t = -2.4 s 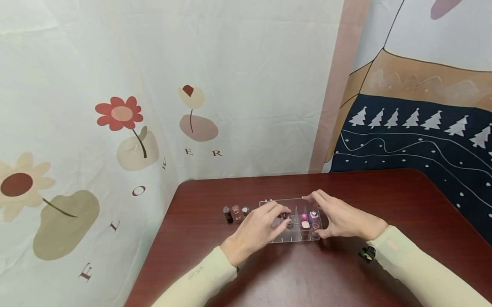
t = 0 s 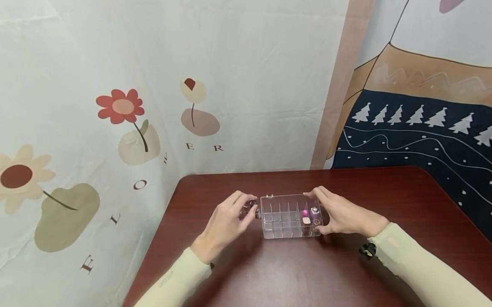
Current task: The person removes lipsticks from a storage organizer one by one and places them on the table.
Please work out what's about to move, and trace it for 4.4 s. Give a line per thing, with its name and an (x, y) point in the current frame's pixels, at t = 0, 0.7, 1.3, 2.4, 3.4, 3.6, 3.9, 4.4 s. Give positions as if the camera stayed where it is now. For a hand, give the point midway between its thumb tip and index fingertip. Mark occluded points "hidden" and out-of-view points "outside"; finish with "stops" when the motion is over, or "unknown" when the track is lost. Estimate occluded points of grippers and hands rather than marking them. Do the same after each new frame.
silver-capped lipstick: (256, 211) (250, 213) (249, 215) stops
left hand: (248, 205) (242, 207) (241, 211) (239, 214) (239, 215) (239, 215) (240, 215) (243, 212)

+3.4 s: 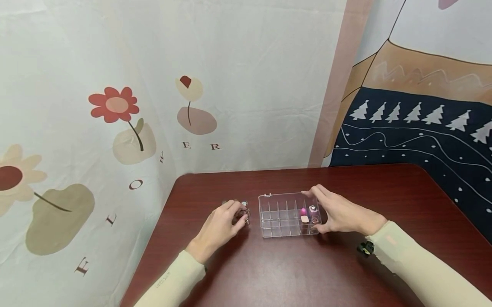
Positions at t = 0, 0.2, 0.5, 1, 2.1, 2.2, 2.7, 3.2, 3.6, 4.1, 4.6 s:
left hand: (237, 214) (237, 214) (238, 214) (241, 211) (287, 215) (290, 216) (301, 224) (303, 224) (303, 222) (302, 218) (300, 216)

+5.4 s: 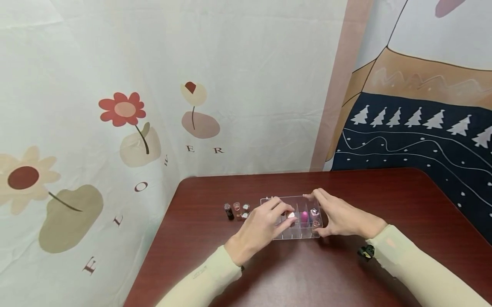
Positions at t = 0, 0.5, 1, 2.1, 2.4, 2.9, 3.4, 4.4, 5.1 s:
red-brown lipstick with gold top: (292, 219) (277, 216) (259, 210) (226, 209) (221, 209) (217, 212) stops
left hand: (287, 217) (271, 213) (253, 207) (219, 205) (213, 205) (210, 208) (211, 208) (210, 208) (222, 206)

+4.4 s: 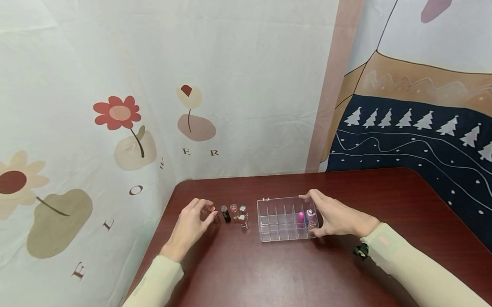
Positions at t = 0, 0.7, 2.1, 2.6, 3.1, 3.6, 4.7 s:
left hand: (207, 210) (219, 208) (264, 207) (278, 210) (290, 213) (295, 214) (296, 216)

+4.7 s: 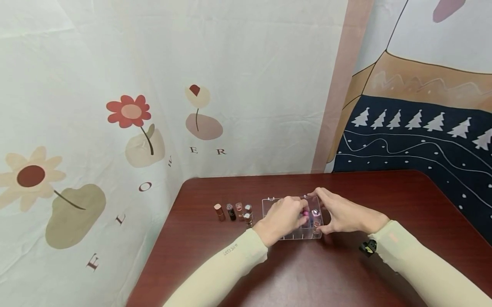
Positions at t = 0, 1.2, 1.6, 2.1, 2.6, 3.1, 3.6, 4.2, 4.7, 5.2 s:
bright pink lipstick: (306, 215) (301, 210) (294, 210) (284, 207) (268, 204) (251, 203) (241, 205) (236, 211) (237, 216) (239, 220)
left hand: (300, 216) (295, 209) (289, 207) (277, 205) (261, 200) (244, 199) (233, 201) (228, 208) (230, 213) (232, 217)

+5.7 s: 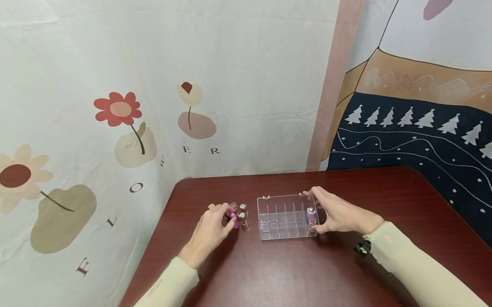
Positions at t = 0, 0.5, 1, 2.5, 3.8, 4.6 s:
left hand: (227, 219) (226, 215) (243, 210) (306, 208) (305, 208) (298, 206)

